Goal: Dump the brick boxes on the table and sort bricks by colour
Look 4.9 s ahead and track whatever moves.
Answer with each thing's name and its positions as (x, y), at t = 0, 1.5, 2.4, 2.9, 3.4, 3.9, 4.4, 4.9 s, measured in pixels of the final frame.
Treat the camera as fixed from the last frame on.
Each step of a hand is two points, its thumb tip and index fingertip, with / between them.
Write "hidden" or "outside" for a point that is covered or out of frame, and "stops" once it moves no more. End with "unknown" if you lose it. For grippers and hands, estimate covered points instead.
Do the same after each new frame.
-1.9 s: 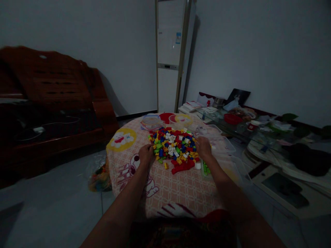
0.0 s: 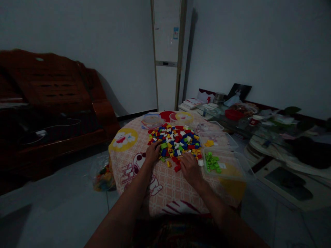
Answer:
green toy brick: (182, 145) (182, 145) (182, 145) (183, 146) (213, 143) hidden hidden hidden
right hand: (182, 162)/(177, 158) (187, 157)/(182, 156) (180, 151)/(180, 148) (182, 149)/(182, 145) (208, 141)/(208, 138) (182, 151)/(180, 151) (181, 152)/(180, 150) (186, 151)/(185, 147)

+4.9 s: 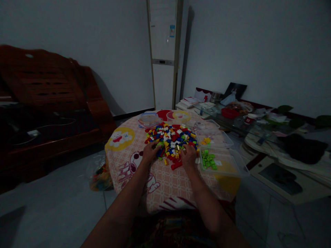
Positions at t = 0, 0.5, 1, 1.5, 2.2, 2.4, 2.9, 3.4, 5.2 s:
green toy brick: (183, 149) (201, 142) hidden hidden hidden hidden hidden hidden hidden
right hand: (183, 149)/(181, 146) (200, 143)/(199, 138) (175, 149)/(175, 144) (185, 150)/(181, 146) (188, 150)/(185, 150) (187, 151)/(184, 151) (187, 151)/(184, 150) (185, 153)/(184, 150) (208, 136)/(210, 135)

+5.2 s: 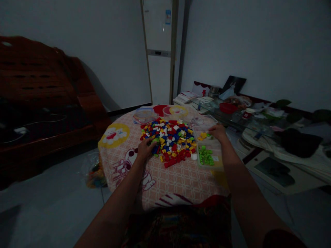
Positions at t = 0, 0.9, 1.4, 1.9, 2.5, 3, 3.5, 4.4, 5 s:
right hand: (205, 132)/(207, 131) (213, 135)/(211, 134) (211, 133)/(210, 134) (209, 147)/(211, 150) (194, 137)/(191, 136) (193, 138)/(190, 137) (194, 134)/(191, 131) (192, 140)/(189, 141) (181, 135)/(177, 133)

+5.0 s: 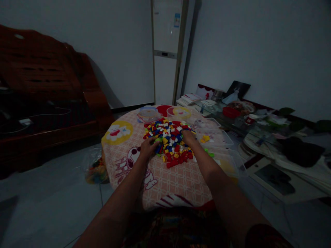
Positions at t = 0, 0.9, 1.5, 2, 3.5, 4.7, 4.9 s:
green toy brick: (158, 140) (159, 140) (161, 143) (176, 141) hidden hidden hidden
left hand: (159, 142)/(157, 140) (159, 142)/(158, 140) (163, 145)/(161, 139) (176, 144)/(179, 137) (160, 146)/(161, 145) stops
right hand: (185, 136)/(180, 134) (204, 147)/(203, 143) (179, 152)/(178, 146) (180, 153)/(177, 148) (183, 150)/(180, 147) stops

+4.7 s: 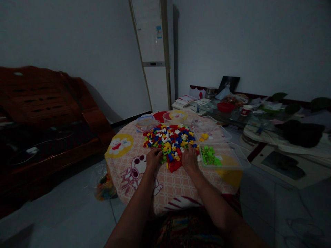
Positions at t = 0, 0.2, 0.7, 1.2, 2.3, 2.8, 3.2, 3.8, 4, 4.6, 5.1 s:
right hand: (185, 153)/(182, 149) (184, 153)/(183, 149) (184, 153)/(183, 149) (201, 149)/(198, 143) (173, 152)/(170, 148) (174, 152)/(171, 153) (196, 146)/(193, 147) (184, 153)/(180, 153) (173, 158)/(170, 159) (166, 160)/(165, 157) (172, 155)/(168, 154)

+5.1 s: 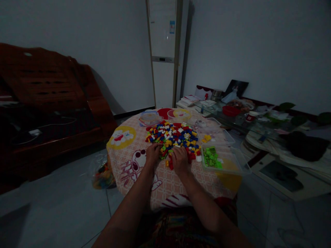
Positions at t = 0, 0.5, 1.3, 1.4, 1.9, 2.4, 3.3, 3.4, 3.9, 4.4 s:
green toy brick: (171, 152) (211, 149) hidden hidden hidden hidden hidden hidden hidden hidden
right hand: (173, 153)/(170, 151) (213, 149)/(209, 147) (171, 153)/(168, 152) (176, 152)/(173, 150) (170, 153)/(169, 151) (183, 152)/(180, 151) (170, 152)/(166, 148) (166, 150)/(163, 145) (169, 153)/(167, 151) (168, 153)/(167, 152)

